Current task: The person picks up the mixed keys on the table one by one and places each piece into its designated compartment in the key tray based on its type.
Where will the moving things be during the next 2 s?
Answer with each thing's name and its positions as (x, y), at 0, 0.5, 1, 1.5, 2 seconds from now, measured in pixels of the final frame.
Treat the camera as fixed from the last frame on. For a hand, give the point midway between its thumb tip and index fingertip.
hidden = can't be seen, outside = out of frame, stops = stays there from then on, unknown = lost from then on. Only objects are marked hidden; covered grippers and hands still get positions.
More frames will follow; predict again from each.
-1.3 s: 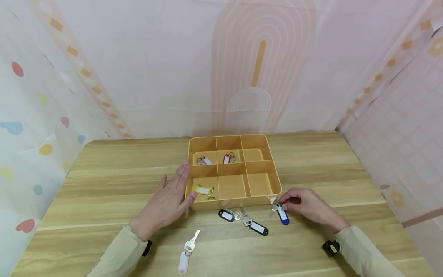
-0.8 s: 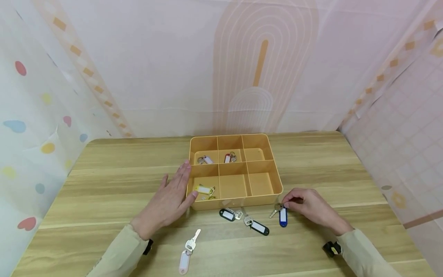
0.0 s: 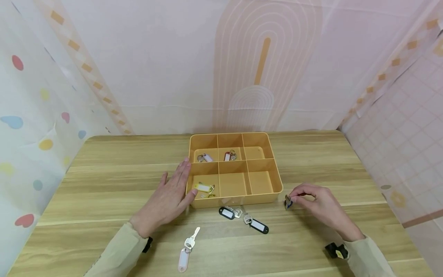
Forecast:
key with blue tag: (288, 202) (290, 196) (287, 185) (281, 176) (278, 163)
right hand: (279, 198) (282, 193) (278, 180) (274, 169) (270, 156)

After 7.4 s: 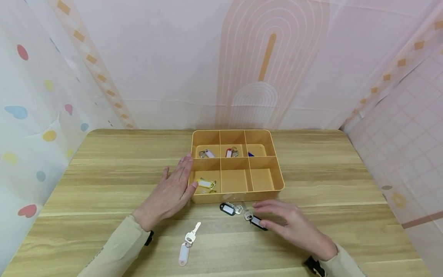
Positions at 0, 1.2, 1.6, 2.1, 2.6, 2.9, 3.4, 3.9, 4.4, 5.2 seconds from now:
key with black tag: (255, 221) (252, 220) (252, 220) (251, 220) (258, 221) (258, 221) (256, 214) (256, 210) (255, 205) (248, 189)
right hand: (246, 216) (240, 218) (240, 221) (241, 222) (245, 217) (248, 216) (250, 212) (249, 206) (248, 201) (241, 184)

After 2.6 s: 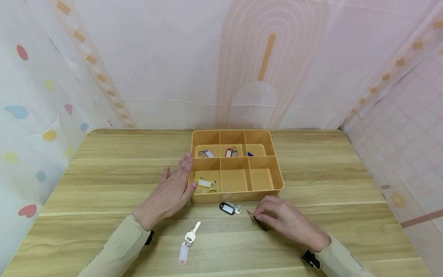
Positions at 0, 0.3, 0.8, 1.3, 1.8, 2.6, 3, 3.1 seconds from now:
key with black tag: (258, 221) (257, 220) (255, 213) (255, 210) (255, 204) (248, 188) (243, 180) (242, 179)
right hand: (245, 217) (248, 215) (249, 211) (249, 205) (248, 201) (240, 184) (236, 176) (235, 174)

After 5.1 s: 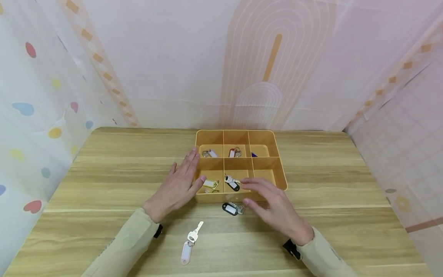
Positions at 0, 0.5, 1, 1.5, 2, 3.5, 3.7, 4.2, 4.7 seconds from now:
key with black tag: (233, 209) (233, 209) (232, 209) (245, 219) (245, 219) (251, 214) (251, 213) (250, 204) (250, 188)

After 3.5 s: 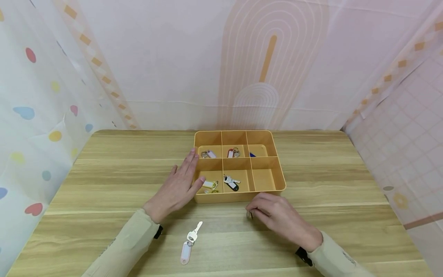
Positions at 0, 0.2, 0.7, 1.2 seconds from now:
key with black tag: (250, 214) (251, 212) (249, 203) (249, 188)
right hand: (239, 209) (240, 208) (239, 199) (240, 184)

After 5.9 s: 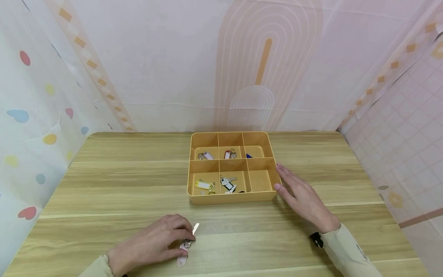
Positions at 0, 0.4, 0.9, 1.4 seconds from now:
key with pale pink tag: (186, 245) (186, 245) (187, 245) (198, 241)
left hand: (183, 246) (182, 245) (181, 243) (188, 234)

